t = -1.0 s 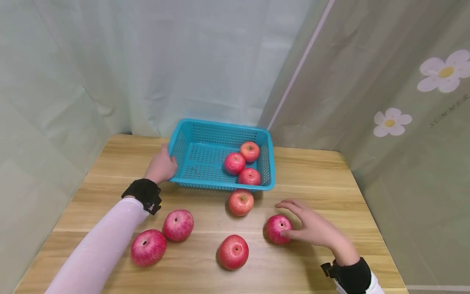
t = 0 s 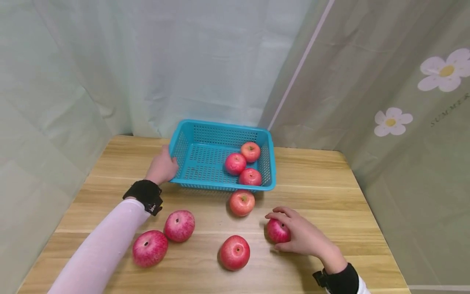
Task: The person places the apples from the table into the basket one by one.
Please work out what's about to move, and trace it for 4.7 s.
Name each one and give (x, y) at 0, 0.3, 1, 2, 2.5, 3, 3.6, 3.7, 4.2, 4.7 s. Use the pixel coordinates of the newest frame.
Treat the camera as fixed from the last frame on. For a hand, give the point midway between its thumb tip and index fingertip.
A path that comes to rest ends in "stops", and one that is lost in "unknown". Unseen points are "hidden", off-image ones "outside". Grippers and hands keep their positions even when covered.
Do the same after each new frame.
pinkish-red apple: (279, 230) (279, 230) (278, 230) (279, 227) (280, 225) (279, 223) (276, 210) (274, 207) (259, 181) (246, 152)
right hand: (262, 234) (262, 235) (262, 236) (262, 230) (263, 229) (262, 226) (260, 214) (258, 210) (242, 183) (229, 153)

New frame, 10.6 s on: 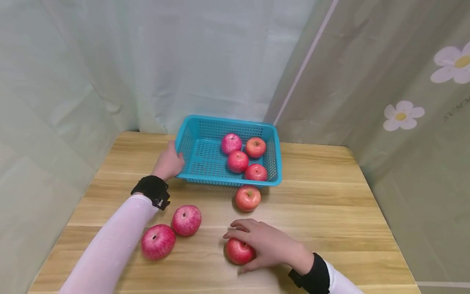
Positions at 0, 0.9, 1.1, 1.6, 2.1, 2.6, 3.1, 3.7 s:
bright red apple: (241, 247) (240, 248) (240, 248) (244, 246) (246, 244) (245, 238) (241, 206) (229, 166)
right hand: (225, 255) (225, 256) (226, 257) (230, 254) (231, 254) (227, 249) (222, 215) (209, 166)

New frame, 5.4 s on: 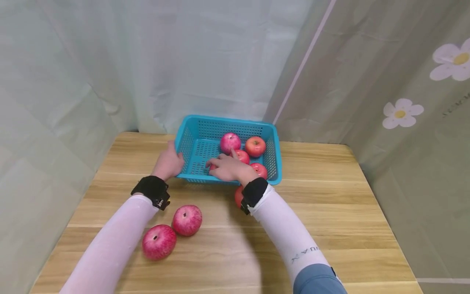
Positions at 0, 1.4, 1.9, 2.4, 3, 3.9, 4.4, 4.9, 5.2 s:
orange-red apple: (240, 197) (240, 197) (240, 197) (240, 197) (240, 197) (249, 200) (253, 208) stops
right hand: (200, 168) (199, 163) (211, 166) (230, 182) (240, 198) (236, 206) (235, 211) stops

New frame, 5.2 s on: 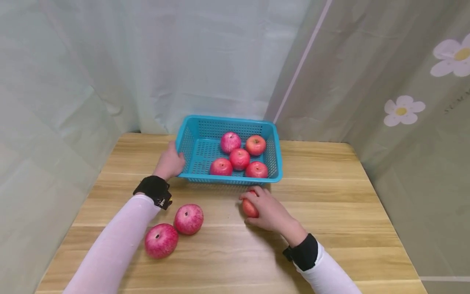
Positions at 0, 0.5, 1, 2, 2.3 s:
orange-red apple: (252, 206) (250, 206) (244, 210) (220, 165) (217, 151)
right hand: (235, 210) (233, 211) (227, 216) (201, 171) (199, 155)

